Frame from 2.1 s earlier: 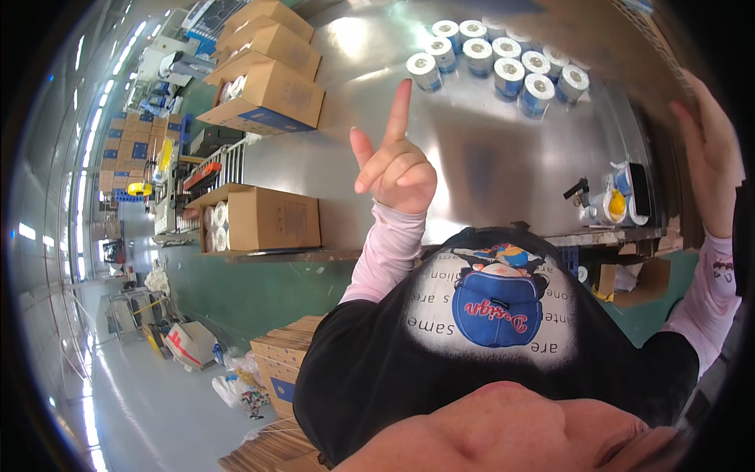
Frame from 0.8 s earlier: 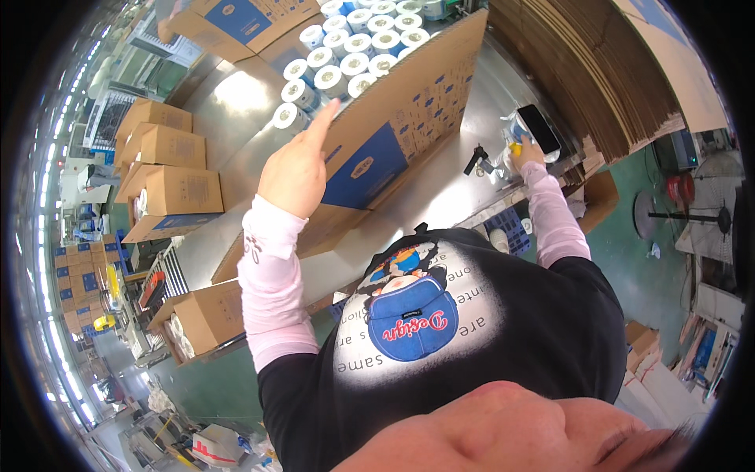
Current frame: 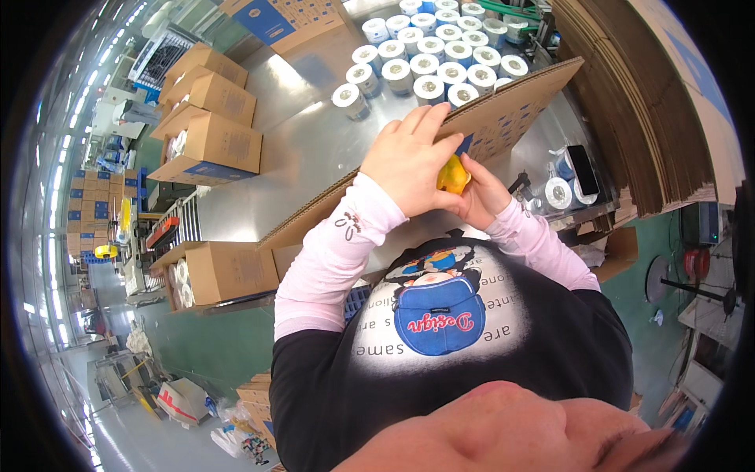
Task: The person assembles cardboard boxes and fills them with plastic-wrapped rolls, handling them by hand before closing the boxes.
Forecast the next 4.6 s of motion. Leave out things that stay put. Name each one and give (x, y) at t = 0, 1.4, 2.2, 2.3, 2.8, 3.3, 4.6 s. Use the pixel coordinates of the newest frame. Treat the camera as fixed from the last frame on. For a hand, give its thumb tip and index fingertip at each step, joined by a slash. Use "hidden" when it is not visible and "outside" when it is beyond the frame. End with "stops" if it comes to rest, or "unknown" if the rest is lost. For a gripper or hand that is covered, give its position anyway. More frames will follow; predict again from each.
mandarin orange: (453, 175) (460, 197) (474, 175) (474, 174) (470, 176) (464, 172) (448, 168)
orange peel: hidden (436, 191) (453, 199) (452, 199) (447, 196) (450, 209) (429, 206)
left hand: (454, 188)/(457, 139) (444, 177)/(440, 166) (442, 184)/(439, 173) (443, 187)/(442, 177) (453, 187)/(444, 165) (462, 193)/(452, 148) (447, 183)/(438, 156)
right hand: (466, 154)/(437, 157) (480, 166)/(454, 178) (492, 150)/(467, 159) (489, 148)/(464, 157) (476, 150)/(454, 154) (466, 145)/(433, 146) (506, 166)/(494, 154)

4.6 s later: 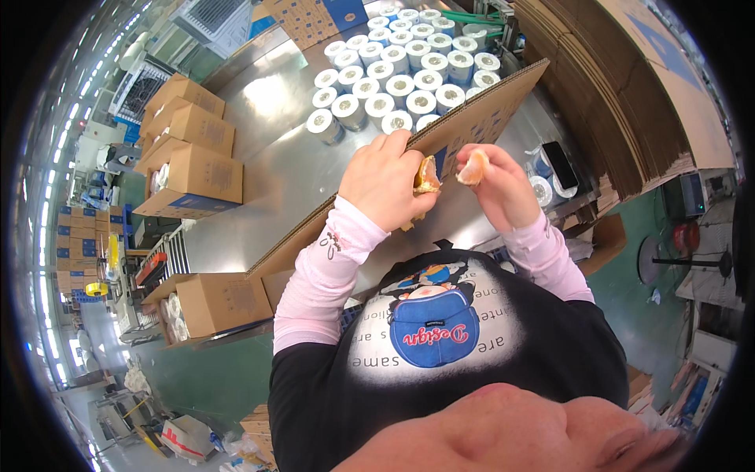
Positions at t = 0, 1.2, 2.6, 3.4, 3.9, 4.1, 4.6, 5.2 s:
brown cardboard box with blue print: (448, 142) (459, 153) (368, 179) (334, 214) (344, 184) (369, 177) (370, 181) (460, 158)
mandarin orange: (427, 176) (458, 181) (540, 192) stops
orange peel: (413, 218) (418, 218) (515, 216) (515, 216) (515, 216) hidden hidden hidden
left hand: (428, 191)/(417, 166) (430, 211)/(445, 144) (277, 187)/(248, 168) (234, 199)/(209, 206) (261, 215)/(262, 170) (332, 222)/(311, 204) (303, 174)/(288, 160) (370, 230)/(377, 229)
right hand: (483, 167)/(470, 157) (453, 187)/(445, 172) (467, 108)/(448, 75) (438, 165)/(395, 139) (460, 106)/(462, 110) (442, 159)/(447, 160) (419, 113)/(414, 78) (566, 126)/(562, 118)

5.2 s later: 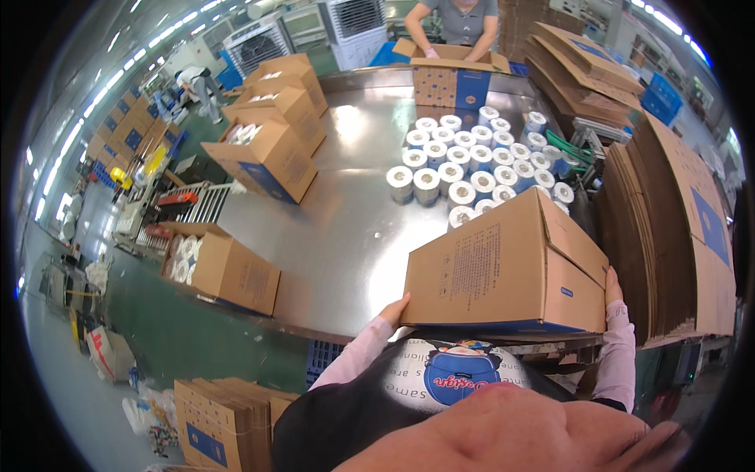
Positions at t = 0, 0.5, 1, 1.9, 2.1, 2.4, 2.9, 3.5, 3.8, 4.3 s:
brown cardboard box with blue print: (507, 265) (386, 246) (414, 258) (436, 275) (423, 304) (440, 305) (439, 288) stops
pair of plastic-wrapped rolls: hidden hidden hidden hidden (487, 224) (487, 224) (481, 227) (477, 255) (468, 290) (462, 285)
pair of plastic-wrapped rolls: hidden hidden hidden hidden (535, 240) (535, 240) (528, 254) (542, 255) (499, 290) (492, 281)
left hand: (404, 291)/(407, 293) (449, 255)/(447, 248) (308, 232)/(302, 225) (387, 218)/(384, 228) (380, 261)/(370, 255) (453, 254)/(464, 237) (482, 239)/(481, 232) (455, 257)/(455, 239) (463, 306)/(468, 296) (463, 197)/(467, 191)
right hand: (601, 269)/(600, 262) (527, 246)/(516, 237) (517, 251)/(517, 229) (499, 230)/(516, 219) (472, 260)/(478, 253) (483, 254)/(485, 249) (520, 256)/(527, 246) (552, 248)/(543, 240) (496, 301)/(488, 293) (521, 227)/(528, 218)

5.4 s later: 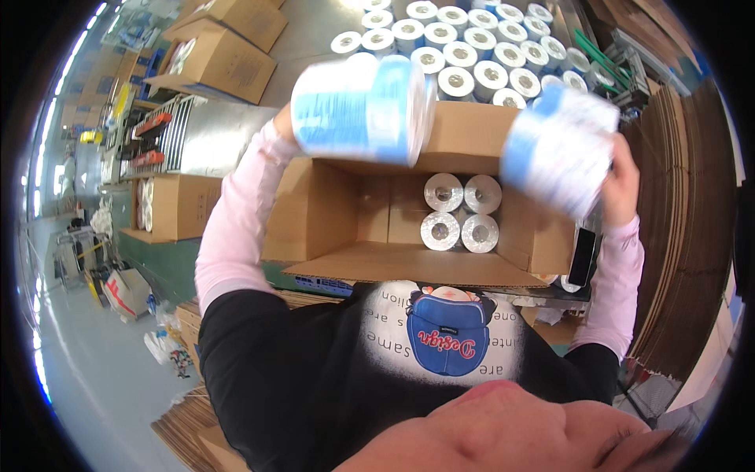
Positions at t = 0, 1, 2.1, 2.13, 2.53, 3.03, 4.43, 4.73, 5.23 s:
pair of plastic-wrapped rolls: (360, 109) (344, 221) (381, 201) (381, 201) hidden hidden hidden hidden hidden
pair of plastic-wrapped rolls: (560, 147) (407, 207) stops
pair of plastic-wrapped rolls: hidden hidden (497, 91) (497, 91) (494, 99) (478, 121) hidden hidden hidden
pair of plastic-wrapped rolls: hidden hidden (553, 106) (553, 106) (541, 111) (523, 172) (373, 216) stops
pair of plastic-wrapped rolls: hidden hidden (586, 121) (586, 121) (586, 121) (586, 121) (586, 121) (580, 131) (539, 183)
left hand: (346, 104)/(358, 91) (357, 225)/(373, 210) (468, 102)/(474, 87) (470, 109)/(476, 93) (501, 117)/(497, 97) (491, 129)/(483, 111) (433, 90)/(437, 70) (427, 98)/(434, 85) (445, 85)/(439, 69)
right hand: (587, 166)/(584, 145) (486, 184)/(477, 155) (502, 160)/(503, 141) (508, 155)/(509, 137) (538, 124)/(531, 107) (504, 187)/(506, 182) (542, 150)/(546, 135) (577, 141)/(576, 127) (528, 188)/(534, 184)

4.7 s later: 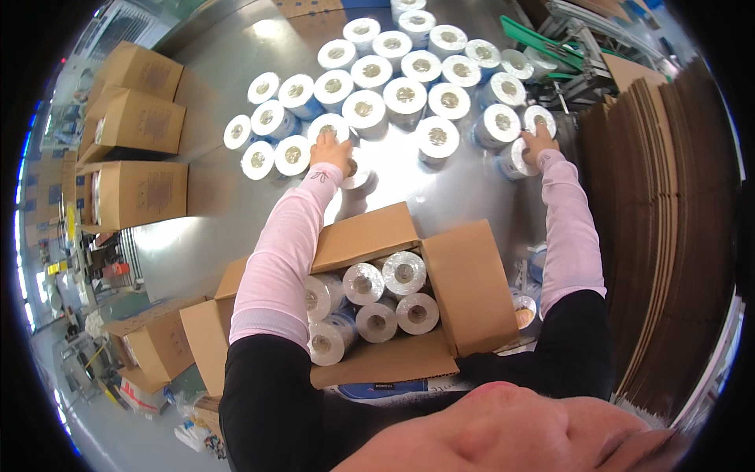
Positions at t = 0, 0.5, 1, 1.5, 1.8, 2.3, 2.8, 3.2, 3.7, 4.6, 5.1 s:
brown cardboard box with blue print: (366, 301) (366, 301) (366, 301) (366, 301) (366, 301) (366, 301) (366, 301) (366, 301) (343, 301) (341, 311) (341, 311)
pair of plastic-wrapped rolls: (342, 151) (349, 151) (386, 342) (364, 318) stops
pair of plastic-wrapped rolls: (528, 142) (493, 215) (458, 328) (414, 308) (411, 300) stops
pair of plastic-wrapped rolls: hidden (439, 128) (439, 128) (439, 128) (445, 127) (430, 147) (382, 138) (250, 382) (261, 383) stops
pair of plastic-wrapped rolls: hidden (480, 132) (480, 132) (480, 132) (482, 136) (472, 163) (515, 209) (312, 347) (306, 350) stops
pair of plastic-wrapped rolls: hidden hidden hidden (275, 163) (275, 163) (275, 163) (275, 163) (275, 163) (266, 175) (291, 192) (292, 364)
pair of plastic-wrapped rolls: hidden hidden hidden hidden hidden hidden hidden hidden hidden (468, 166) (517, 156)
left hand: (345, 165)/(348, 145) (355, 156)/(344, 135) (368, 345)/(372, 328) (345, 272)/(353, 250) (428, 152)/(444, 138) (434, 155)/(435, 148) (340, 156)/(346, 128) (251, 374)/(247, 357) (251, 220)/(249, 199) (293, 186)/(283, 177) (297, 280)/(309, 249)
right hand: (527, 153)/(523, 134) (482, 225)/(489, 217) (479, 325)/(457, 300) (415, 319)/(401, 303) (500, 150)/(486, 130) (461, 172)/(465, 157) (498, 217)/(497, 200) (325, 343)/(307, 328) (388, 258)/(382, 227) (452, 169)/(462, 155) (504, 200)/(495, 181)

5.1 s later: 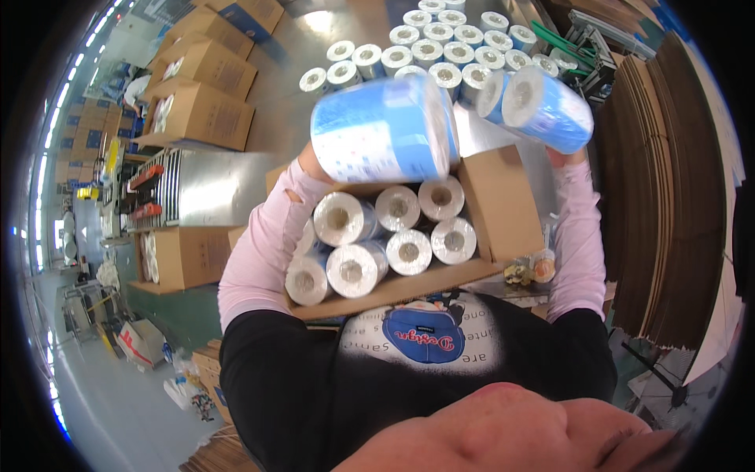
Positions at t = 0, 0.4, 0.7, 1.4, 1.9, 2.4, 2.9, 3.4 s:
brown cardboard box with blue print: (383, 236) (383, 236) (394, 219) (395, 208) (397, 236) (369, 224) (236, 183) (203, 175)
pair of plastic-wrapped rolls: (383, 127) (389, 280) (404, 321) (404, 321) hidden hidden hidden hidden
pair of plastic-wrapped rolls: (537, 106) (447, 218) (474, 240) hidden hidden hidden hidden hidden
left hand: (375, 134)/(387, 120) (379, 255)/(401, 223) (262, 230)/(237, 209) (348, 242)/(331, 195) (350, 233)/(338, 206) (358, 228)/(353, 201) (288, 188)/(278, 160) (308, 239)/(302, 222)
right hand: (528, 137)/(522, 128) (451, 234)/(446, 224) (487, 252)/(480, 238) (457, 141)/(463, 129) (494, 253)/(484, 235) (474, 255)/(478, 226) (304, 199)/(299, 174) (439, 265)/(439, 259)

